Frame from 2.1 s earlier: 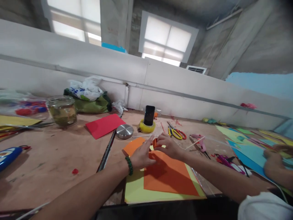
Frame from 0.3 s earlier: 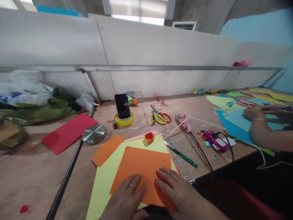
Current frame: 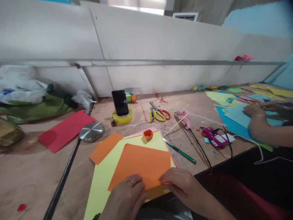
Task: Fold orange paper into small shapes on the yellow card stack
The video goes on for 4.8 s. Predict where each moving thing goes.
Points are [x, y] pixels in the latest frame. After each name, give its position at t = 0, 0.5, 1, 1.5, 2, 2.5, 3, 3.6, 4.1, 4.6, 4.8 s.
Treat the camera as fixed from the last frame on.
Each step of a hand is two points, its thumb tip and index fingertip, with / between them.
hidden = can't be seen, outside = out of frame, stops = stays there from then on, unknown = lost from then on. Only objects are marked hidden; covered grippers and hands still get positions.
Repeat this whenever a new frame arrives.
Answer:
large orange paper sheet: [143, 168] [138, 168] [140, 166] [141, 170] [131, 180] [138, 167] [143, 168] [143, 168] [143, 168] [141, 168] [142, 170]
left hand: [144, 194]/[145, 187] [128, 178]/[124, 192] [131, 171]/[127, 181] [134, 165]/[138, 148] [140, 163]/[139, 164] [140, 150]/[135, 154] [143, 155]/[139, 157] stops
right hand: [164, 183]/[159, 187] [156, 165]/[160, 168] [152, 168]/[157, 160] [150, 171]/[158, 169] [149, 174]/[158, 171] [164, 149]/[167, 149] [166, 146]/[169, 136] [165, 146]/[170, 135] [169, 144]/[176, 133] stops

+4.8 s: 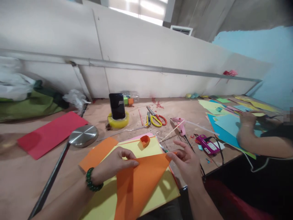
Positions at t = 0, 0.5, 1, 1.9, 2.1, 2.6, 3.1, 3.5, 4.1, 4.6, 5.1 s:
large orange paper sheet: [138, 181] [136, 181] [136, 181] [137, 182] [135, 179] [134, 179] [132, 186] [126, 181] [121, 184] [115, 181] [113, 185]
left hand: [139, 163]/[133, 168] [137, 162]/[132, 166] [137, 163]/[132, 167] [137, 163]/[131, 167] [136, 161]/[128, 165] [136, 161]/[128, 165] [136, 167]/[131, 168] [131, 161]/[125, 164] [129, 165]/[119, 166] [120, 159]/[119, 163] [130, 165]/[139, 166]
right hand: [167, 151]/[172, 142] [168, 153]/[173, 142] [172, 154]/[174, 143] [173, 154]/[176, 144] [171, 156]/[177, 145] [171, 156]/[176, 145] [166, 153]/[168, 145] [167, 157]/[172, 147] [163, 159]/[166, 148] [151, 160]/[150, 152] [152, 161]/[149, 151]

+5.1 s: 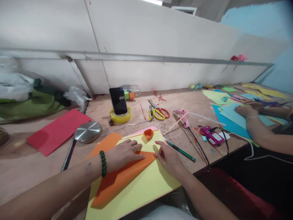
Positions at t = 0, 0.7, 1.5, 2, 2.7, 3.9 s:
large orange paper sheet: [121, 176] [123, 170] [125, 170] [123, 170] [141, 190] [142, 171]
left hand: [136, 157]/[144, 159] [152, 207]/[147, 167] outside/[119, 201] outside/[114, 198] [108, 204]/[125, 189] [120, 178]/[115, 186]
right hand: [156, 153]/[154, 144] [157, 153]/[154, 143] [163, 151]/[160, 142] [144, 170]/[145, 154] [153, 173]/[142, 174] [153, 175]/[158, 183]

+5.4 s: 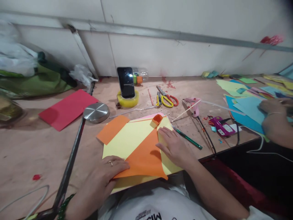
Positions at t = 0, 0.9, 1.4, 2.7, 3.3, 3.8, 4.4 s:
left hand: [110, 178]/[131, 169] [126, 157]/[120, 162] [123, 159]/[124, 147] [123, 163]/[123, 148] [121, 168]/[118, 174] [120, 167]/[123, 157] [116, 174]/[133, 163]
right hand: [155, 147]/[155, 132] [159, 159]/[158, 147] [158, 157]/[158, 145] [157, 157]/[156, 147] stops

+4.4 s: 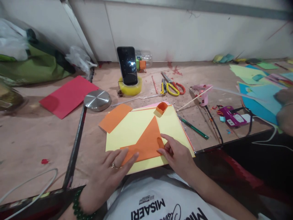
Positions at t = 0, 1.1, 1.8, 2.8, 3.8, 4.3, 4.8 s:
large orange paper sheet: [146, 145] [145, 145] [145, 143] [147, 146] [147, 139] stops
left hand: [119, 161]/[136, 151] [116, 174]/[131, 163] [127, 179]/[132, 164] [128, 173]/[129, 168] [144, 152]/[144, 142] [147, 150]/[145, 138] [145, 150]/[145, 138]
right hand: [160, 146]/[160, 136] [161, 146]/[159, 137] [140, 168]/[138, 165] [186, 167]/[176, 175] unknown

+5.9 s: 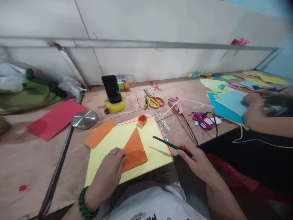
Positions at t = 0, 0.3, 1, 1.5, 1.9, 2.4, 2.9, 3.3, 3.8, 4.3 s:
green craft knife: [173, 146] [168, 155] [165, 160] [162, 158] [161, 157] [163, 158] [171, 150] [175, 147] [161, 153] [157, 157]
left hand: [124, 155]/[125, 163] [127, 154]/[127, 161] [135, 166]/[143, 151] [136, 164]/[144, 150] [136, 164]/[144, 150] [136, 164]/[144, 150] [136, 164]/[139, 143] [136, 162]/[138, 143] [136, 164]/[137, 141] [138, 164]/[146, 152]
right hand: [178, 149]/[174, 149] [173, 157]/[169, 154] [170, 161]/[165, 160] [171, 159]/[164, 157] [171, 156]/[164, 156] [171, 157]/[165, 156] [179, 152]/[174, 150] [183, 150]/[178, 147] [169, 154]/[163, 152] [167, 158]/[159, 155]

